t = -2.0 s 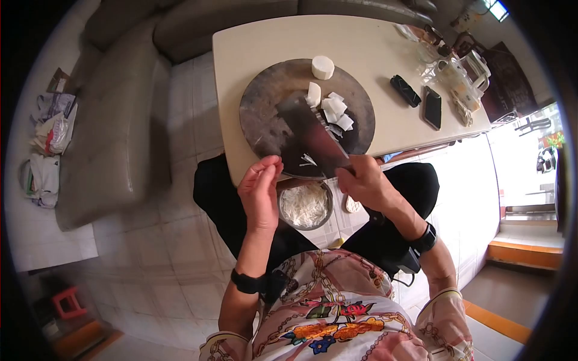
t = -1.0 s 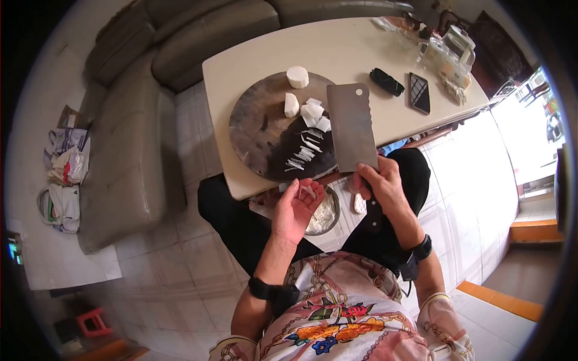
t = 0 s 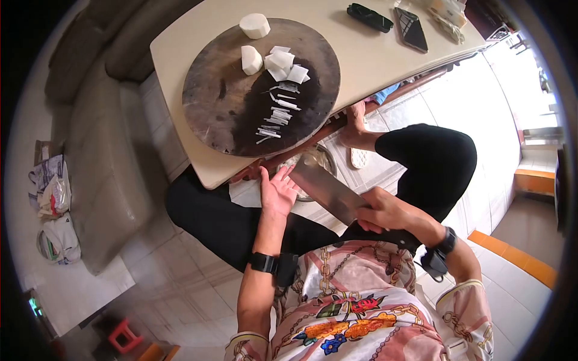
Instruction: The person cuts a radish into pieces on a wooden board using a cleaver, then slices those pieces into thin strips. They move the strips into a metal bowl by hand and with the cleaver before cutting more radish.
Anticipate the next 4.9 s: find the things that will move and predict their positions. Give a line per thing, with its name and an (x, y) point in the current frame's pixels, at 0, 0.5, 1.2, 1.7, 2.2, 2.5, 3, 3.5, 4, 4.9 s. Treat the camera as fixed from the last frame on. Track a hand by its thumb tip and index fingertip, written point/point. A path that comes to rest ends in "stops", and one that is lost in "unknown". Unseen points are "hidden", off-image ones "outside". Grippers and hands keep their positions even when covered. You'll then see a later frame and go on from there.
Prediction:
steel cleaver with black handle: (334, 196) (320, 187) (326, 179) (358, 189) (354, 109) (329, 105) (321, 98) (320, 100) (305, 129) (355, 194)
bunch of thin radish strips: (277, 115) (277, 115) (277, 115) (277, 115) (277, 115) (277, 115) (277, 115) (281, 115) (277, 133) hidden
left hand: (259, 164)/(288, 164) (259, 170)/(287, 167) (277, 167)/(300, 175) (285, 169)/(292, 169) (265, 162)/(279, 159) (258, 162)/(276, 158) (253, 165)/(268, 160) (259, 162)/(275, 158) (267, 150)/(286, 139) (312, 173)/(310, 167)
right hand: (358, 213)/(368, 226) (338, 196)/(347, 203) (335, 187)/(338, 193) (372, 206)/(380, 218) (398, 147)/(395, 139) (389, 142)/(386, 138) (373, 129)/(371, 125) (371, 129)/(368, 122) (365, 138)/(359, 133) (374, 219)/(382, 233)

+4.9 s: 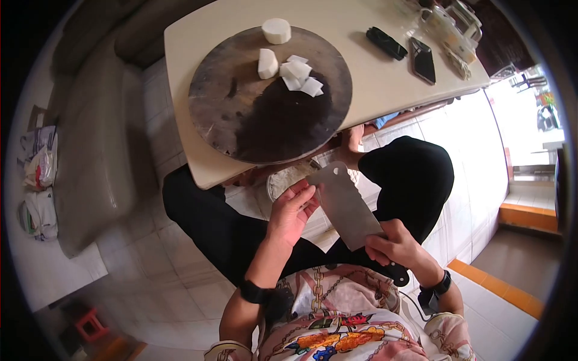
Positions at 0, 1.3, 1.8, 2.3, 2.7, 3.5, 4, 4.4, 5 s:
steel cleaver with black handle: (351, 214) (357, 199) (347, 205) (322, 213) (325, 213) (335, 202) (336, 202) (336, 202) (350, 209)
left hand: (310, 188)/(308, 182) (285, 180)/(284, 185) (266, 170)/(279, 182) (262, 168)/(279, 176) (261, 167)/(277, 174) (281, 183)/(275, 176) (283, 185)/(274, 178) (286, 188)/(276, 181) (321, 192)/(324, 183)
right hand: (368, 240)/(373, 254) (366, 222)/(366, 236) (359, 227)/(361, 239) (336, 231)/(341, 242) (335, 229)/(340, 240) (342, 222)/(343, 231) (342, 221)/(344, 232) (341, 220)/(344, 231) (356, 222)/(355, 234)

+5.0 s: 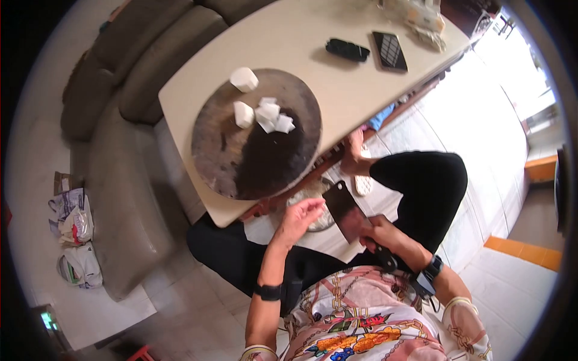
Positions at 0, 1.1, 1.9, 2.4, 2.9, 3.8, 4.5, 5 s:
steel cleaver with black handle: (351, 219) (315, 36) (325, 92) (332, 96) (338, 95) stops
small stack of radish slices: (268, 115) (272, 120) (268, 161) (257, 175) (257, 174) (266, 158) (259, 161) (265, 155)
left hand: (320, 210)/(323, 201) (273, 118)/(273, 106) (265, 178)/(253, 155) (257, 188)/(246, 167) (254, 193)/(245, 172) (273, 166)/(260, 146) (266, 170)/(254, 147) (273, 154)/(261, 134)
right hand: (359, 230)/(361, 241) (323, 45)/(321, 54) (327, 96)/(325, 100) (332, 96)/(329, 100) (337, 96)/(335, 100) (339, 95)/(337, 99) stops

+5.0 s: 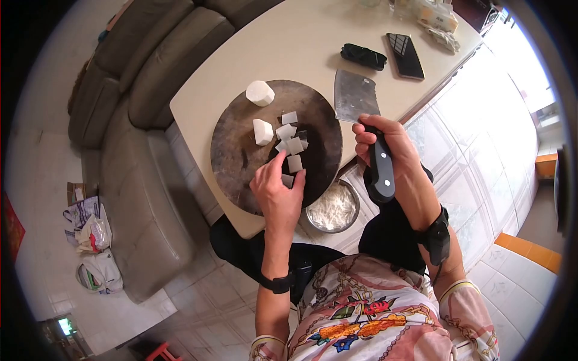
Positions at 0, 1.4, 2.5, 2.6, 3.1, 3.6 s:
steel cleaver with black handle: (362, 116) (372, 114) (376, 114) (376, 114) (376, 114) (300, 170)
left hand: (296, 173)/(283, 155) (279, 162)/(281, 150) (294, 149)/(291, 139) (290, 140)/(289, 133) (278, 152)/(278, 141) (303, 188)/(296, 172)
right hand: (363, 115)/(361, 120) (372, 113)/(370, 117) (376, 111)/(374, 116) (376, 111)/(374, 116) (377, 115)/(373, 120) (342, 191)/(339, 182)

